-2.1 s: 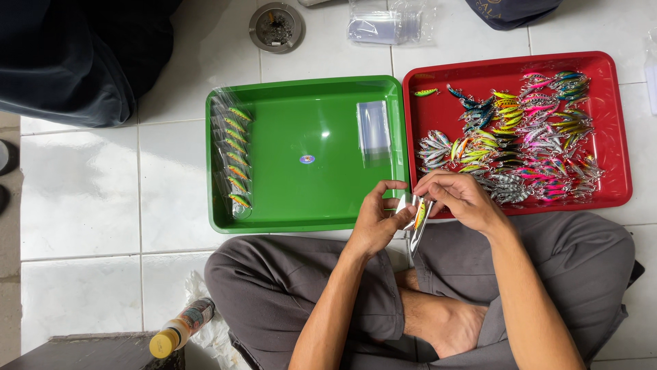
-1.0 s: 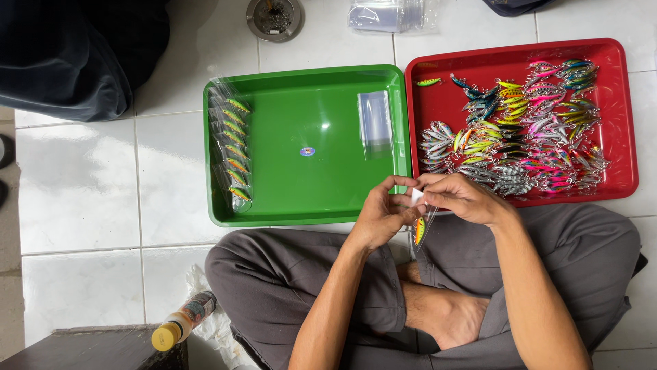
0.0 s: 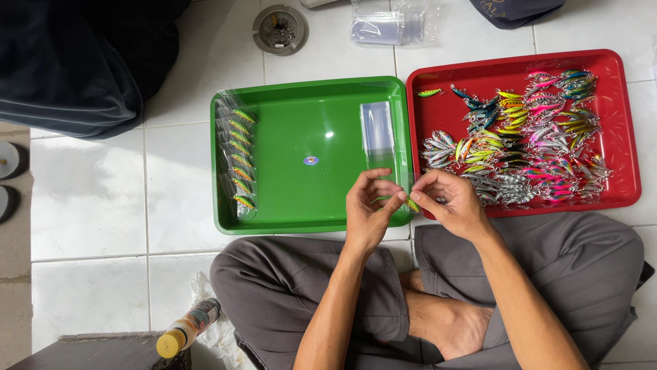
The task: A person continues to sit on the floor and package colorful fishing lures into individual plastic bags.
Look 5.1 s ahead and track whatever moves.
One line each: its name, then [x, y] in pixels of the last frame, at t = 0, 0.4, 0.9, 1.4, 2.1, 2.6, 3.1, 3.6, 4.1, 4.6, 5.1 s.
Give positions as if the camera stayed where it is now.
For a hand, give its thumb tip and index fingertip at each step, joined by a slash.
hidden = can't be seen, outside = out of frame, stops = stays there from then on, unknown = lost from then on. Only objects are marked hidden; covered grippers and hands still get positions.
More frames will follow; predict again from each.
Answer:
yellow-green lure in clear bag: [412, 205] [406, 207] [328, 201] [243, 213] stops
clear plastic bag: hidden hidden hidden hidden hidden [374, 135] [374, 159] [374, 169] [400, 203] [406, 199] [399, 202]
left hand: [405, 194]/[390, 171] [405, 197]/[387, 173] [362, 193]/[346, 183] [343, 197]/[340, 192] [328, 178]/[324, 178] [348, 179]/[341, 176] [354, 181]/[344, 177] [368, 190]/[354, 176] [404, 222]/[406, 201] [410, 214]/[400, 200] [399, 200]/[390, 183]
right hand: [412, 197]/[413, 189] [407, 196]/[405, 192] [329, 198]/[327, 188] [243, 210]/[247, 204] [379, 175]/[370, 145] [380, 168]/[375, 157] [380, 171]/[376, 168] [385, 168]/[379, 167] [405, 206]/[407, 186] [409, 200]/[410, 178] [396, 218]/[396, 193]

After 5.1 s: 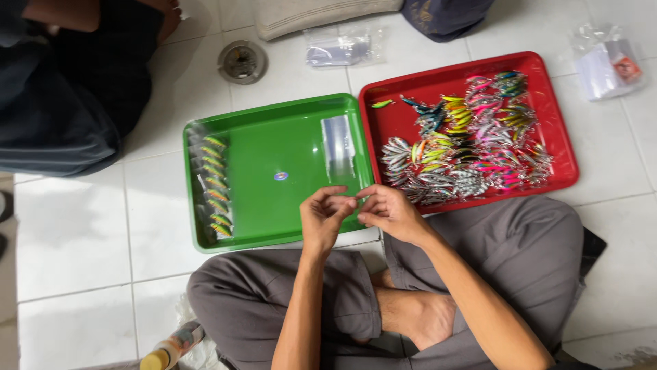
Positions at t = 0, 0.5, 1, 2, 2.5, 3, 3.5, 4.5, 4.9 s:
blue and silver lure: hidden hidden [438, 109] [426, 84] [416, 85] [420, 80] [413, 88] [415, 91] [427, 80]
tangled bunch of blue lures: [428, 117] [428, 117] [431, 119] [407, 104] [402, 103] stops
right hand: [358, 219]/[356, 197] [365, 205]/[364, 188] [451, 128]/[432, 110] [424, 89]/[424, 82] [414, 91]/[418, 84] [421, 83]/[424, 80] [411, 90]/[415, 90] [414, 93]/[419, 87] [426, 84]/[431, 81]

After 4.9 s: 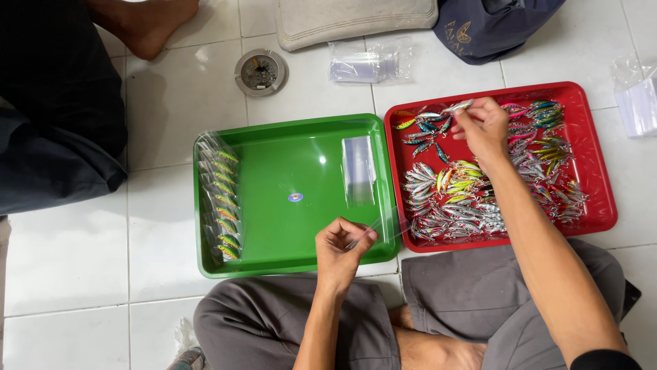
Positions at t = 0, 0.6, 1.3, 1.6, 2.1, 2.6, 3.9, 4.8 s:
clear plastic bag: [386, 230] [373, 226] [406, 250] [403, 247] [402, 244] [401, 245] [411, 258] [407, 259]
blue and silver lure: [459, 106] [458, 111] [450, 219] [436, 239] [419, 240] [415, 246] [420, 242] [415, 250]
left hand: [376, 233]/[367, 233] [377, 234]/[372, 231] [405, 259]/[396, 242] [403, 255]/[398, 239] [402, 253]/[397, 237] [401, 253]/[398, 238] [417, 267]/[410, 232] [416, 262]/[408, 233]
right hand: [458, 110]/[463, 107] [458, 113]/[464, 110] [454, 219]/[454, 204] [441, 242]/[438, 226] [425, 236]/[425, 223] [421, 240]/[419, 230] [420, 236]/[420, 225] [417, 247]/[414, 236]

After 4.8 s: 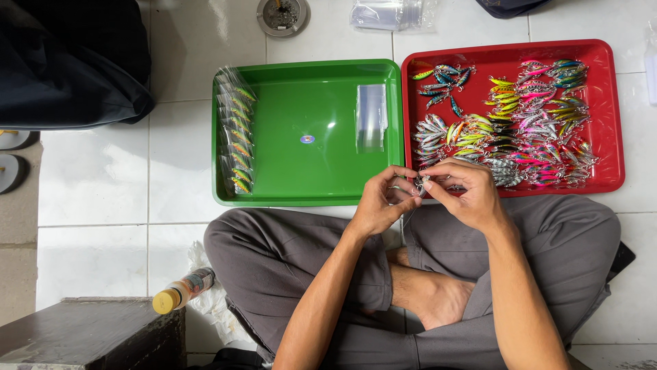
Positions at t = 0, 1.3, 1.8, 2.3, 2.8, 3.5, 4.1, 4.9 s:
clear plastic bag: [413, 199] [410, 211] [410, 210] [409, 209] [410, 211] [407, 224] [408, 222] [411, 229]
blue and silver lure: [422, 185] [418, 191] [416, 189] [415, 190] [414, 191] [412, 204] [423, 210] [414, 230]
left hand: [421, 203]/[416, 176] [423, 208]/[420, 178] [424, 205]/[418, 180] [423, 202]/[412, 187] [424, 199]/[419, 168] [426, 223]/[424, 174] [419, 228]/[422, 180] [420, 229]/[427, 186]
right hand: [424, 183]/[422, 173] [422, 177]/[419, 179] [426, 177]/[424, 175] [426, 174]/[426, 173] [425, 175]/[423, 174] [425, 191]/[418, 193] [429, 194]/[424, 201] [418, 214]/[414, 215]

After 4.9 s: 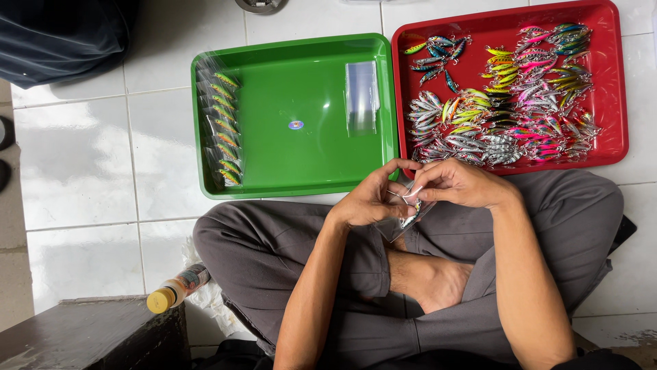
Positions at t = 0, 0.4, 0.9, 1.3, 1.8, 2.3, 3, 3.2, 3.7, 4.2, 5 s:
clear plastic bag: [407, 215] [408, 199] [406, 199] [402, 196] [385, 173] [390, 169] [394, 168] [390, 164] [371, 164] [238, 180] [227, 182]
blue and silver lure: [410, 216] [403, 206] [399, 211] [395, 208] [386, 173] [393, 172] [397, 167] [393, 166] [372, 165] [238, 182] [226, 184]
left hand: [416, 215]/[422, 169] [409, 200]/[409, 156] [415, 201]/[414, 158] [413, 194]/[408, 155] [379, 154]/[363, 139] [385, 157]/[368, 142] [387, 156]/[363, 131] [387, 159]/[351, 127] [359, 156]/[331, 126] [311, 165]/[296, 147] [311, 169]/[304, 153]
right hand: [413, 199]/[409, 200] [421, 164]/[407, 179] [425, 162]/[404, 184] [419, 167]/[398, 173] [399, 169]/[396, 167] [398, 161]/[395, 162] [401, 155]/[398, 156] [397, 159]/[394, 156] [377, 155]/[375, 148] [240, 182]/[240, 173] [224, 183]/[229, 179]

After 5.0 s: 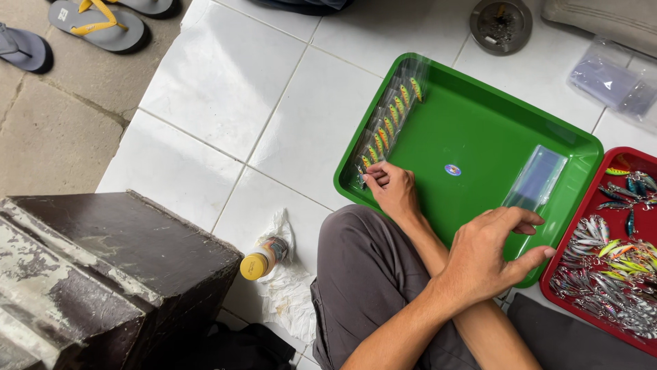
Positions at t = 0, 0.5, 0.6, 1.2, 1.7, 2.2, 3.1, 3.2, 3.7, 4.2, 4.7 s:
clear plastic bag: [364, 177] [363, 177] [363, 175] [368, 167] [366, 170] [367, 162] [369, 157] [368, 157] [366, 160] [370, 171] [370, 171]
blue and silver lure: [362, 178] [361, 178] [361, 176] [366, 167] [364, 170] [366, 162] [369, 157] [368, 157] [365, 160] [370, 171] [370, 171]
left hand: [550, 250]/[537, 225] [555, 254]/[540, 223] [553, 253]/[540, 224] [556, 253]/[544, 225] [561, 256]/[547, 227] [564, 256]/[548, 225] [564, 260]/[550, 227] [563, 258]/[548, 228] [565, 259]/[551, 229] [540, 225]/[529, 206] [575, 266]/[564, 242]
right hand: [363, 176]/[367, 175] [362, 175]/[370, 173] [362, 175]/[376, 167] [375, 161]/[388, 147] [374, 167]/[389, 150] [358, 167]/[391, 144] [361, 162]/[396, 133] [359, 164]/[393, 134] [358, 168]/[391, 136] [436, 199]/[459, 166] [516, 218]/[528, 202]

